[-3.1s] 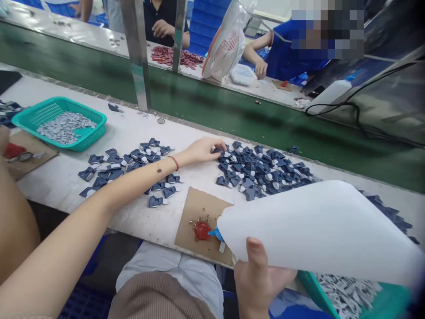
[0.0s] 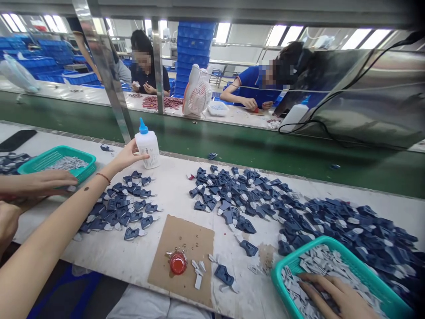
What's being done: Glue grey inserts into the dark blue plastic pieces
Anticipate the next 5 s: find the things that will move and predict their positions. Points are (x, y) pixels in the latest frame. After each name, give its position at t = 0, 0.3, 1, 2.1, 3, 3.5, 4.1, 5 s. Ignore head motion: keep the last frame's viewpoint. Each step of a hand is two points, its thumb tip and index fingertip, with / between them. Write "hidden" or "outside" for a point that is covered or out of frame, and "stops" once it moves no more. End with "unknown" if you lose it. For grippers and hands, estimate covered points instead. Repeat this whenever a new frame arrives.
dark blue plastic piece: (212, 156) (212, 156) (203, 154) (163, 241) (144, 261) (149, 263) (168, 264) (169, 264)
small grey insert: hidden hidden hidden (284, 279) (173, 260) (171, 260) (175, 261) (170, 266)
left hand: (152, 156)/(148, 139) (158, 156)/(151, 134) (205, 155)/(203, 151) (164, 238)/(162, 224) (146, 263)/(146, 255) (150, 267)/(151, 258) (168, 266)/(165, 256) (173, 276)/(178, 249)

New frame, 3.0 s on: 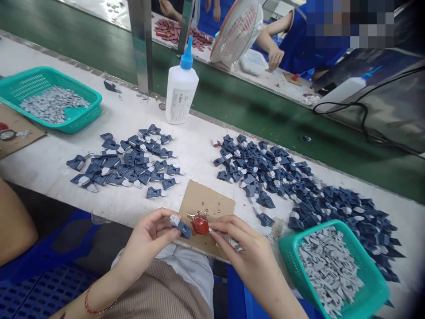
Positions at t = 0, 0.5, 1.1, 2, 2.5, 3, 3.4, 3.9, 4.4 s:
dark blue plastic piece: (182, 228) (186, 229) (209, 233) (213, 235) (197, 174) (184, 159) hidden hidden hidden
dark blue plastic piece: (305, 138) (305, 138) (305, 138) (305, 138) (305, 138) (305, 138) (305, 138) (294, 110) outside
small grey insert: (210, 229) (207, 228) (222, 233) (215, 237) hidden hidden hidden hidden hidden
left hand: (183, 229)/(180, 220) (186, 232)/(184, 223) (211, 236)/(204, 224) (220, 247)/(222, 221) (185, 180)/(182, 162) (173, 161)/(172, 151) (239, 131)/(239, 130) (255, 117)/(253, 112) (265, 127)/(261, 126)
right hand: (217, 229)/(208, 230) (213, 228)/(204, 230) (224, 234)/(222, 227) (220, 244)/(222, 239) (318, 258)/(305, 249) (319, 251)/(304, 249) (314, 252)/(303, 250) (324, 247)/(310, 246) (322, 247)/(306, 244)

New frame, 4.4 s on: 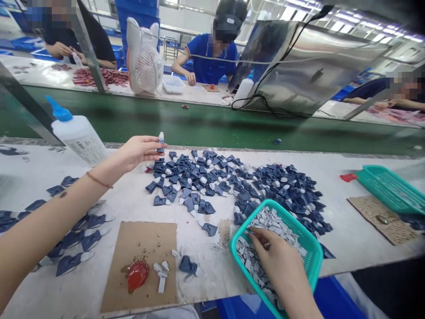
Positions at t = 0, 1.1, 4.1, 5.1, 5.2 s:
dark blue plastic piece: (161, 144) (70, 299) hidden (102, 295) (109, 289)
small grey insert: hidden hidden (240, 231) (125, 272) (122, 275)
left hand: (165, 145)/(166, 144) (81, 281)/(97, 263) unknown
right hand: (252, 233)/(246, 233) (247, 230)/(243, 234) (238, 233)/(241, 235) (128, 272)/(123, 278) (119, 279)/(121, 277)

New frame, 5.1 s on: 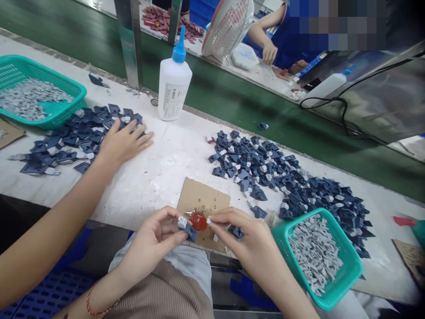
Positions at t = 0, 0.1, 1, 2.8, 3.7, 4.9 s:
dark blue plastic piece: (188, 229) (196, 228) (208, 236) (150, 165) stops
small grey insert: (209, 221) (219, 223) (220, 242) hidden hidden hidden
left hand: (191, 230)/(185, 222) (198, 232)/(190, 222) (216, 244)/(210, 235) unknown
right hand: (212, 222)/(207, 224) (218, 224)/(216, 223) (220, 245)/(219, 246) (304, 240)/(293, 238) (304, 233)/(295, 233) unknown

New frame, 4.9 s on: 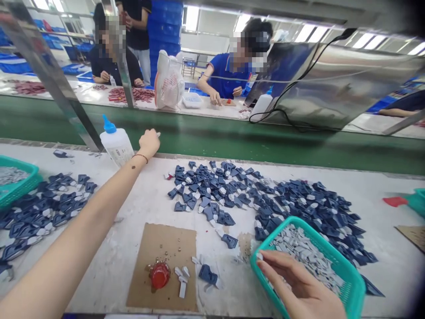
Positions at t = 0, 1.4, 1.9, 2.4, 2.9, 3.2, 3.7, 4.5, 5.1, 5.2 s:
dark blue plastic piece: (158, 135) (150, 283) (153, 286) (156, 299) outside (154, 289) (151, 272) (104, 223) (105, 219) (105, 219)
small grey insert: hidden (157, 280) (151, 291) (155, 305) outside (151, 298) (146, 282) hidden hidden hidden
left hand: (164, 134)/(161, 132) (142, 292)/(136, 280) (150, 296)/(142, 285) (152, 306)/(148, 294) outside/(146, 309) (150, 293)/(149, 274) (152, 283)/(156, 259) (109, 226)/(113, 213) (174, 198)/(171, 191) (176, 196)/(174, 191)

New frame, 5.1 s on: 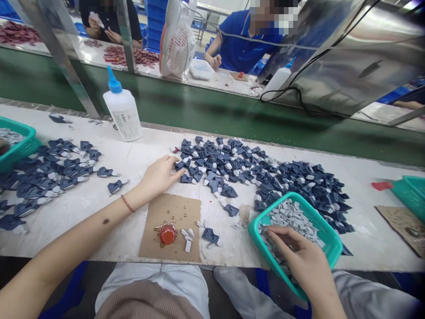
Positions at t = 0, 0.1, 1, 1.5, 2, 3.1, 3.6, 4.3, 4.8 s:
dark blue plastic piece: (179, 166) (180, 166) (158, 221) (142, 230) (141, 240) (156, 246) (157, 251) (160, 207) (131, 169)
small grey insert: hidden (273, 229) (225, 237) (225, 240) (170, 238) (165, 246) (167, 252) (163, 210) hidden
left hand: (184, 170)/(180, 163) (185, 168)/(183, 164) (159, 220)/(160, 214) (142, 230)/(145, 224) (144, 244)/(148, 237) (164, 250)/(168, 243) (167, 252)/(170, 236) (170, 211)/(169, 195) (135, 171)/(137, 162)
right hand: (269, 231)/(267, 232) (272, 233)/(271, 234) (229, 245)/(227, 237) (227, 240)/(227, 240) (171, 239)/(165, 238) (162, 250)/(167, 242) (167, 247)/(171, 237) (225, 234)/(221, 231) (277, 228)/(268, 225)

